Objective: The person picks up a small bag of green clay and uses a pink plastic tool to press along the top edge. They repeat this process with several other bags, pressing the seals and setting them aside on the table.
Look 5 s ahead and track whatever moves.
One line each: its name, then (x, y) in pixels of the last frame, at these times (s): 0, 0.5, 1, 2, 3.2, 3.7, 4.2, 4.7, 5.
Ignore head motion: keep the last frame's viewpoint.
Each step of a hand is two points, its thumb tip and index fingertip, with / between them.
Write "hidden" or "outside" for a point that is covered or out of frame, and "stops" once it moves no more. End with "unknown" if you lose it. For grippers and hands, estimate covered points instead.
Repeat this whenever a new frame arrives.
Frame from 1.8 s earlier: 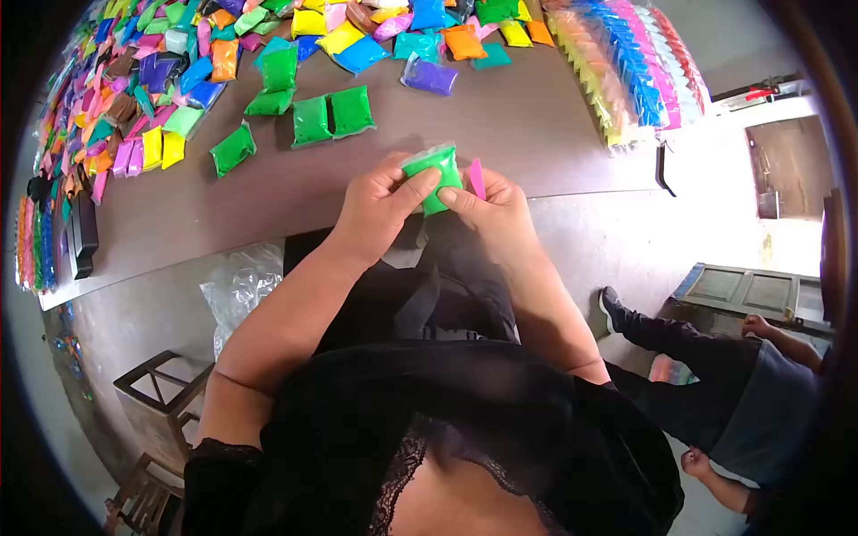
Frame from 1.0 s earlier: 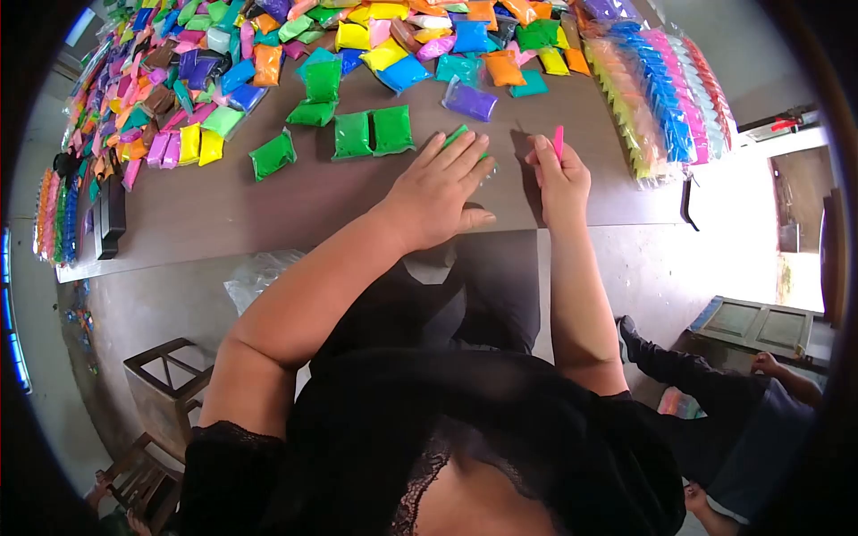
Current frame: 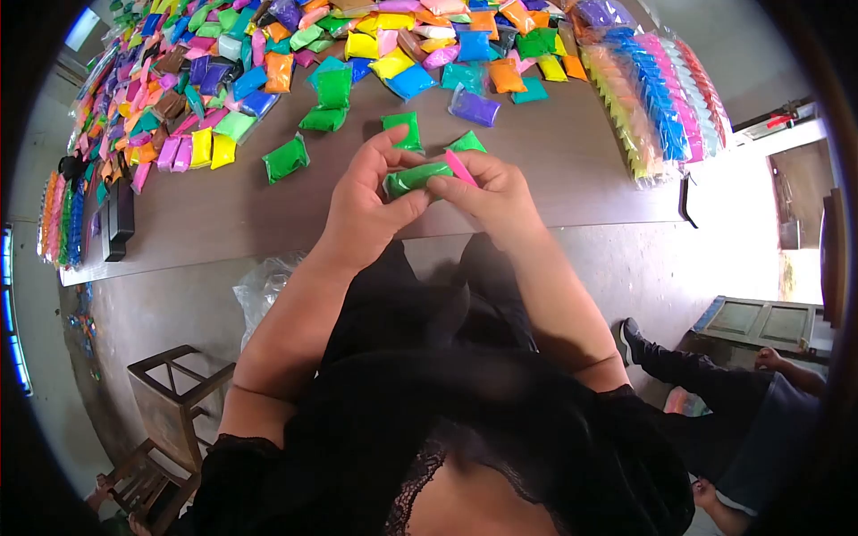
pink plastic tool: (460, 169) (496, 175) (451, 180) (349, 176) hidden (405, 151) (360, 170) stops
green clay bag: (417, 178) (451, 196) (355, 180) (342, 180) (340, 187) (336, 171) (348, 186) stops
left hand: (427, 190)/(409, 130) (429, 176)/(445, 170) (365, 228)/(364, 188) (362, 223)/(356, 198) (362, 223)/(352, 201) (340, 185)/(322, 154) (347, 214)/(349, 190) stops
right hand: (439, 177)/(436, 170) (468, 186)/(463, 182) (460, 188)/(453, 195) (361, 176)/(365, 173) (355, 172)/(354, 168) (418, 158)/(422, 156) (377, 178)/(375, 170) (371, 177)/(371, 173) (373, 172)/(371, 168)

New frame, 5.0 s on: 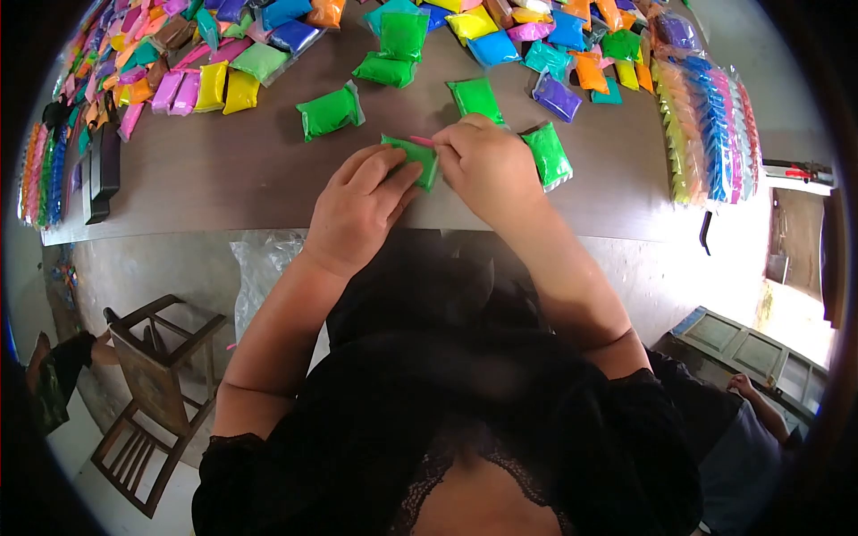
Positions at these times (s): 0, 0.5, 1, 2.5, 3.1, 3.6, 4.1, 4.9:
pink plastic tool: (422, 141) (465, 129) (419, 156) (526, 164) (553, 191) (560, 190) (539, 183) (515, 186)
green clay bag: (413, 161) (407, 157) (413, 155) (443, 92) stops
green clay bag: (330, 111) (330, 111) (330, 111) (440, 166) (498, 213) (519, 206) (523, 194) (511, 196)
left hand: (407, 191)/(418, 168) (404, 193)/(405, 162) (412, 203)/(414, 165) (457, 172)/(458, 131) (477, 237)/(502, 200) (529, 223)/(528, 186) (497, 240)/(523, 212) (496, 235)/(514, 209)
right hand: (444, 149)/(442, 143) (485, 144)/(482, 135) (438, 164)/(439, 159) (515, 175)/(506, 173) (550, 202)/(546, 188) (542, 210)/(536, 204) (533, 196)/(540, 193) (531, 191)/(531, 190)

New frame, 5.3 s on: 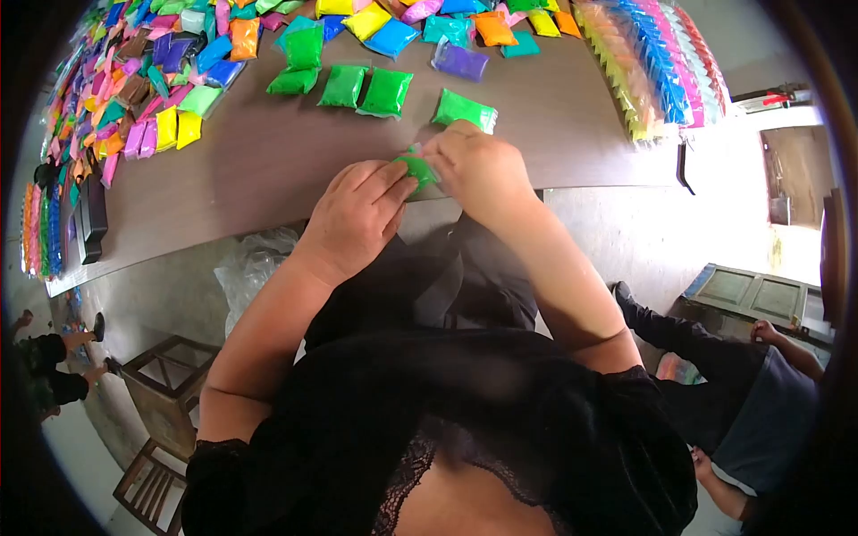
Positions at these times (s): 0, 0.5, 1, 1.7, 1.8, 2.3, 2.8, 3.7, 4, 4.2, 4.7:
pink plastic tool: (426, 154) (461, 168) (527, 139) (512, 158) (495, 166) (550, 180) (474, 172) (545, 108) (541, 111) (540, 111) (512, 126)
green clay bag: (418, 169) (424, 181) (423, 160) (470, 187) (466, 194) (454, 197) (439, 200) (239, 143) stops
green clay bag: (304, 48) (304, 48) (304, 48) (304, 48) (304, 48) (304, 48) (304, 48) (304, 46) (286, 45) (280, 36) (445, 135)
left hand: (396, 208)/(413, 183) (423, 203)/(425, 159) (444, 170)/(457, 137) (487, 212)/(481, 153) (483, 213)/(475, 148) (488, 240)/(471, 163) (460, 225)/(436, 138) (327, 63)/(297, 36) (296, 52)/(275, 38) (260, 42)/(269, 26) (460, 159)/(448, 106)
right hand: (434, 157)/(432, 153) (447, 192)/(449, 167) (503, 154)/(494, 145) (488, 174)/(489, 168) (475, 184)/(481, 175) (515, 190)/(506, 182) (440, 192)/(450, 185) (530, 104)/(535, 114) (529, 106)/(534, 114) (527, 106)/(534, 113) (477, 143)/(469, 133)

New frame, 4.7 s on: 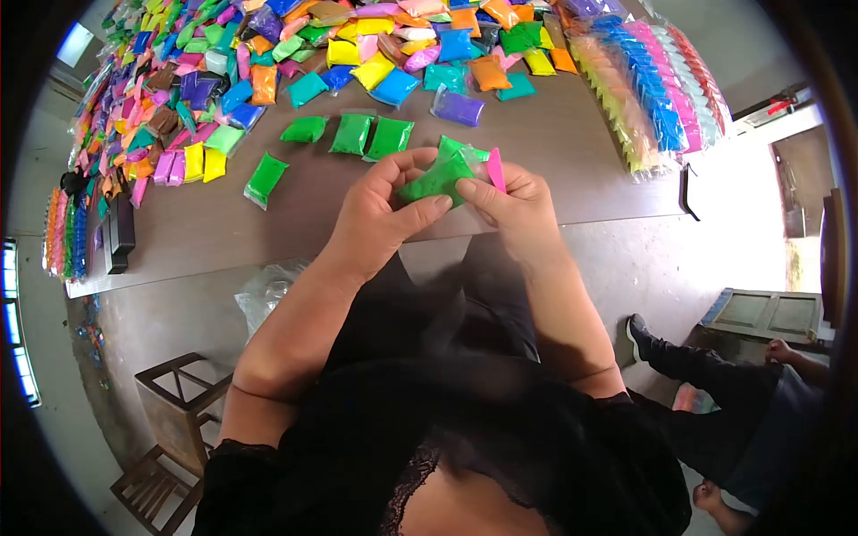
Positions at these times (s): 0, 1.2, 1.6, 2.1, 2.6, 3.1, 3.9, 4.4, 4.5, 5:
pink plastic tool: (496, 170) (559, 216) (591, 204) (546, 172) (522, 171) (517, 162) (578, 134) (575, 136) (575, 138) (566, 137)
green clay bag: (464, 150) (464, 150) (464, 150) (464, 150) (464, 150) (464, 150) (464, 150) (428, 146) (408, 141) (381, 144)
green clay bag: (389, 138) (389, 138) (389, 138) (389, 138) (389, 138) (389, 138) (389, 138) (375, 136) (368, 129) (339, 140)
green clay bag: (437, 181) (528, 178) (529, 183) (525, 182) (522, 184) (525, 188) (543, 198) (513, 184) (513, 184) (522, 186)
left hand: (446, 203)/(437, 155) (533, 221)/(545, 199) (526, 229)/(541, 200) (524, 227)/(534, 199) (525, 228)/(535, 199) (525, 226)/(534, 200) (541, 218)/(548, 198) (461, 168)/(457, 131) (444, 164)/(434, 126) (503, 204)/(520, 178)
right hand: (463, 188)/(458, 179) (535, 218)/(523, 218) (596, 210)/(587, 213) (552, 183)/(555, 185) (538, 174)/(542, 178) (533, 157)/(537, 159) (579, 143)/(575, 146) (575, 148)/(574, 148) stops

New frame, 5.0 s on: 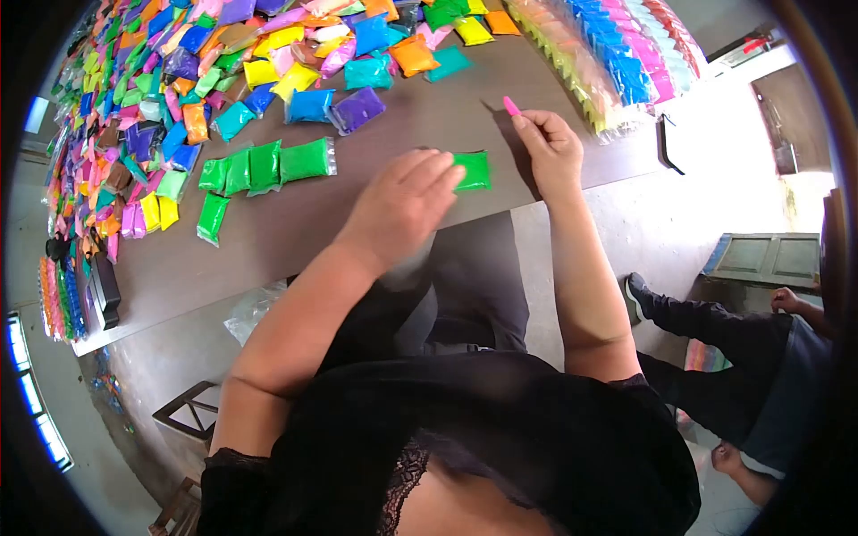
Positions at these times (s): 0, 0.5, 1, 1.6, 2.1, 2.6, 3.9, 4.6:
pink plastic tool: (511, 107) (487, 146) (481, 155) (491, 148) (487, 158) (458, 163) (446, 177) (452, 168)
green clay bag: (468, 172) (472, 169) (474, 170) (470, 169) (440, 183) (433, 182) stops
left hand: (444, 198)/(456, 167) (463, 203)/(474, 173) (463, 203)/(474, 173) (463, 200)/(474, 173) (429, 219)/(441, 189) (446, 227)/(452, 190) (439, 232)/(447, 197) (440, 232)/(448, 197)
right hand: (516, 122)/(518, 120) (502, 149)/(503, 151) (495, 160)/(497, 161) (502, 156)/(506, 154) (501, 170)/(504, 168) (471, 170)/(475, 168) (459, 182)/(466, 182) (469, 170)/(473, 170)

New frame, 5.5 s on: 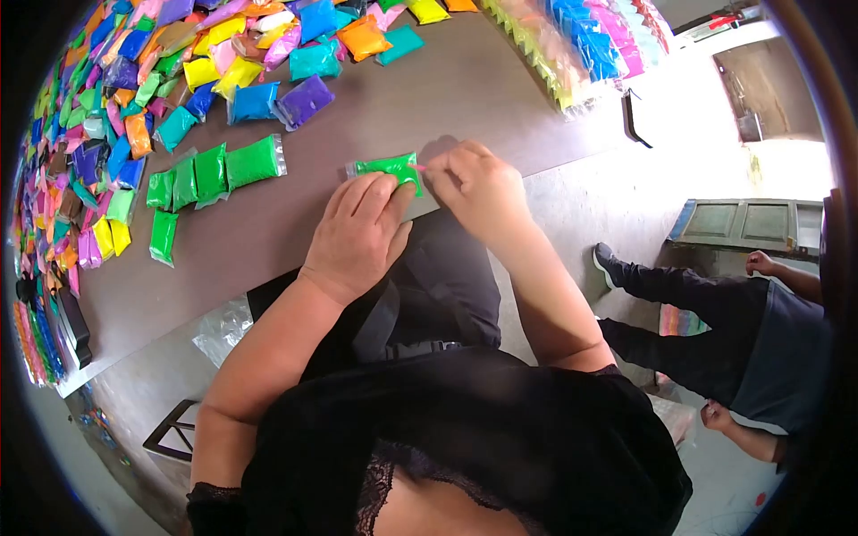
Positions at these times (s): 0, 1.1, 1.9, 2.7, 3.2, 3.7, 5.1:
green clay bag: (389, 173) (387, 174) (388, 177) (391, 180) (392, 180) (380, 198) (358, 188)
left hand: (404, 225)/(410, 187) (402, 228)/(410, 187) (395, 229)/(398, 189) (400, 224)/(410, 187) (398, 223)/(410, 186) (384, 237)/(379, 215) (368, 217)/(368, 190)
right hand: (433, 164)/(440, 167) (419, 170)/(427, 172) (421, 171)/(428, 170) (438, 174)/(443, 173) (444, 167)/(448, 167) (444, 165)/(443, 160) (422, 178)/(420, 171)

